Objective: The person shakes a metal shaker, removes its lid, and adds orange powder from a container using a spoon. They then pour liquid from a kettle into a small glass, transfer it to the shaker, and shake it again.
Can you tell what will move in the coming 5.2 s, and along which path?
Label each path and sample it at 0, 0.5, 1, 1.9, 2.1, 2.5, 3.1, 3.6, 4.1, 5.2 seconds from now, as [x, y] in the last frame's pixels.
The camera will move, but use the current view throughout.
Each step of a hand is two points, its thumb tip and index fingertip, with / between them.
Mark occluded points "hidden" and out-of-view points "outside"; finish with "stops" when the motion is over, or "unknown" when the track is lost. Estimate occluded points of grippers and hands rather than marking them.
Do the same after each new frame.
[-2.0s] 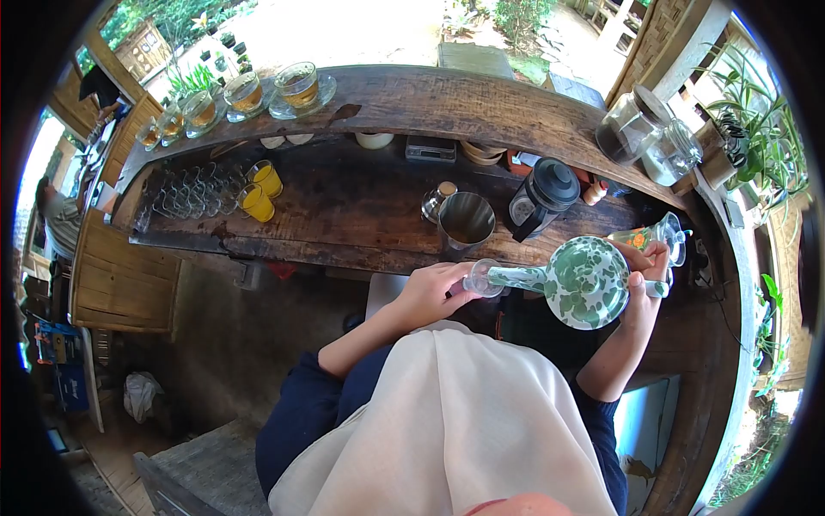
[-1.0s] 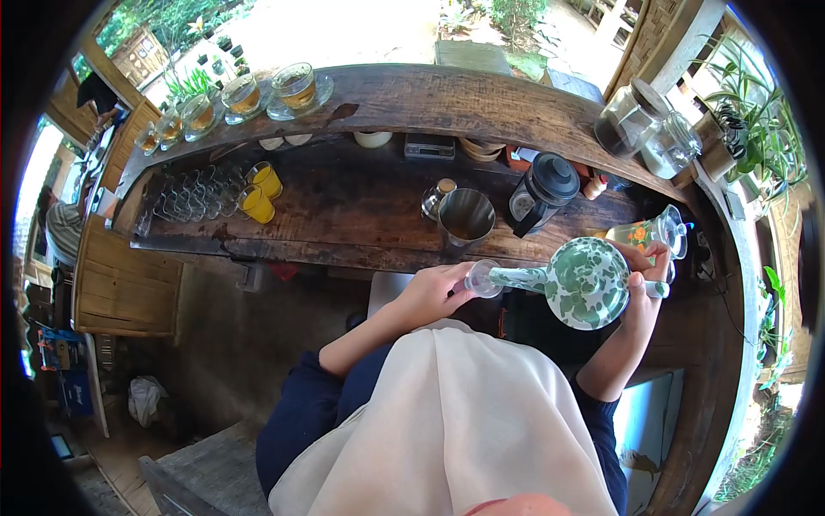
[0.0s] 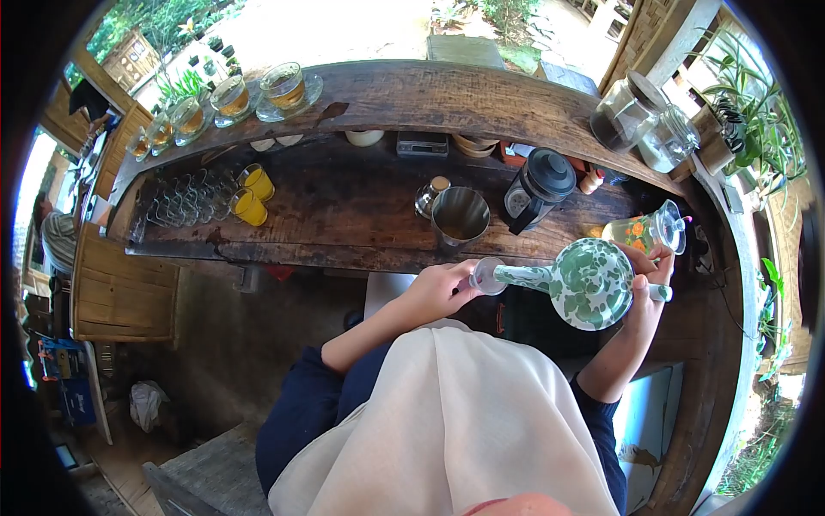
green and white mottled kettle: [590, 284] [599, 286] [594, 285] [594, 258] [595, 253] [595, 251] [596, 252] [595, 252] [595, 252] [601, 227]
small clear measuring glass: [486, 276] [496, 272] [498, 267] [452, 252] [441, 244] [423, 227] [427, 199] [439, 192] [457, 184] [551, 243]
left hand: [475, 293]/[482, 265] [485, 290]/[494, 264] [486, 285]/[492, 257] [448, 275]/[447, 249] [440, 270]/[439, 246] [429, 252]/[425, 232] [407, 211]/[414, 188] [409, 184]/[430, 171] [425, 175]/[448, 165] [543, 259]/[545, 235]
right hand: [640, 282]/[649, 253] [665, 277]/[649, 262] [665, 291]/[645, 285] [655, 284]/[642, 264] [658, 279]/[651, 258] [660, 277]/[651, 257] [653, 277]/[644, 258] [648, 276]/[636, 256] [641, 272]/[634, 257] [638, 250]/[636, 246]

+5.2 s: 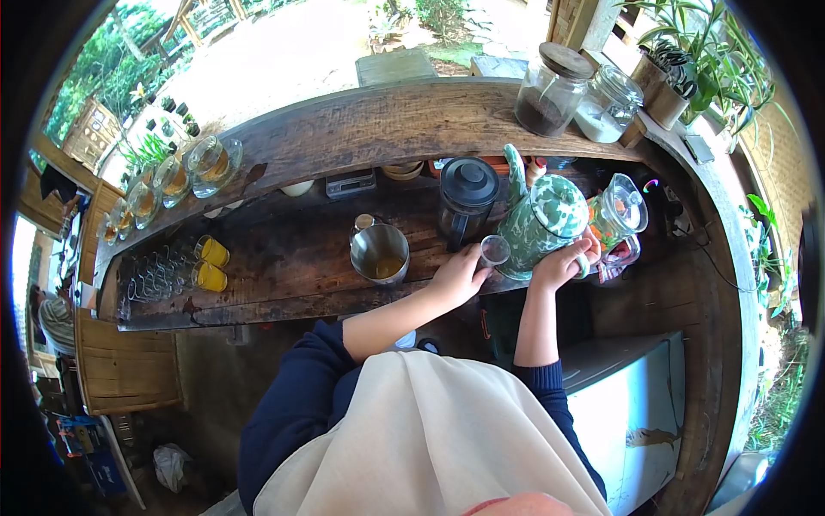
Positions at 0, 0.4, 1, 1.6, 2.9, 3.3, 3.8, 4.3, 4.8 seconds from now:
green and white mottled kettle: [541, 224] [537, 204] [530, 206] stops
steel shaker cup: [380, 254] [380, 254] [380, 254] [370, 259] [351, 267] [349, 272] [329, 270] hidden hidden
domed steel shaker lid: [363, 227] [363, 227] [363, 227] [363, 227] [333, 243] [321, 254] [326, 249] [331, 242] [331, 239]
left hand: [488, 271]/[485, 245] [484, 280]/[473, 244] [375, 303]/[356, 286] [391, 291]/[348, 247] [376, 286]/[333, 252] [375, 287]/[331, 251] [339, 281]/[289, 244] [349, 247]/[339, 222] [348, 246]/[335, 218]
right hand: [588, 240]/[588, 234] [581, 213]/[581, 213] [571, 256]/[565, 234] [440, 238]/[428, 229] [339, 238]/[341, 213] [327, 258]/[328, 227] stops

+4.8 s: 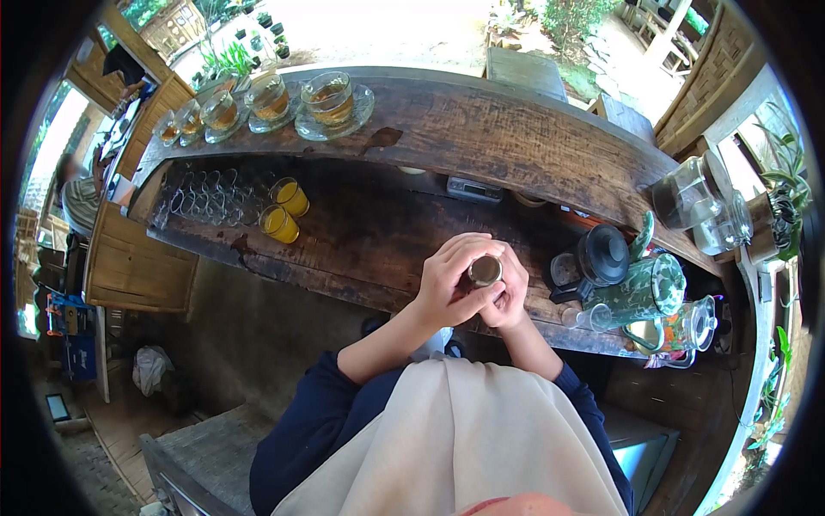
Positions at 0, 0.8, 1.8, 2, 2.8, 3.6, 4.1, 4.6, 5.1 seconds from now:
steel shaker cup: hidden [464, 289] [462, 274] [452, 274] [471, 278] [473, 283] [468, 279] [478, 358] [475, 402]
domed steel shaker lid: [485, 271] [479, 299] [482, 266] [465, 267] [478, 285] [499, 294] [483, 271] [507, 313] [517, 378]
left hand: [498, 285]/[496, 249] [482, 325]/[461, 247] [485, 298]/[464, 238] [482, 294]/[447, 234] [495, 295]/[460, 240] [485, 309]/[473, 252] [482, 310]/[466, 250] [468, 390]/[502, 344] [439, 417]/[509, 387]
right hand: [471, 286]/[477, 251] [464, 292]/[469, 246] [471, 245]/[479, 234] [447, 251]/[457, 238] [489, 243]/[506, 238] [491, 277]/[493, 256] [468, 256]/[478, 244] [505, 273]/[491, 243] [516, 323]/[516, 281]

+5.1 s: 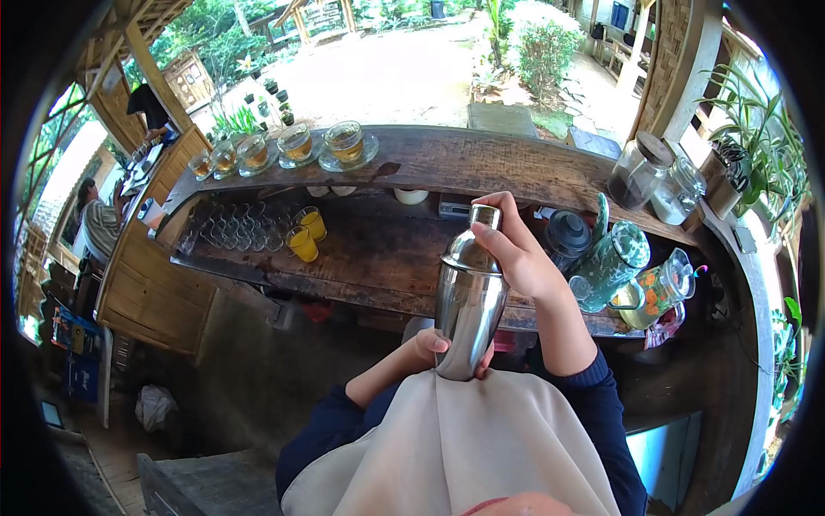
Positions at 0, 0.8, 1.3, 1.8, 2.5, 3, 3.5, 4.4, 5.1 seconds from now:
steel shaker cup: [467, 320] [656, 218] [736, 225] [719, 149] [455, 277] [412, 294] [437, 264] [521, 322] [666, 137]
domed steel shaker lid: [478, 241] [673, 377] [756, 366] [772, 177] [436, 431] [430, 444] [452, 425] [490, 468] [708, 148]
left hand: [440, 347]/[498, 326] [594, 106]/[637, 113] [700, 114]/[711, 120] [714, 100]/[732, 127] [348, 182]/[484, 104] [317, 209]/[383, 150] [334, 178]/[400, 154] [422, 209]/[542, 143] [658, 124]/[667, 122]
right hand: [477, 227]/[475, 209] [593, 423]/[686, 433] [740, 342]/[784, 370] [755, 172]/[776, 148] [439, 443]/[418, 458] [416, 366]/[389, 372] [458, 427]/[448, 439] [493, 435]/[477, 457] [682, 165]/[696, 129]

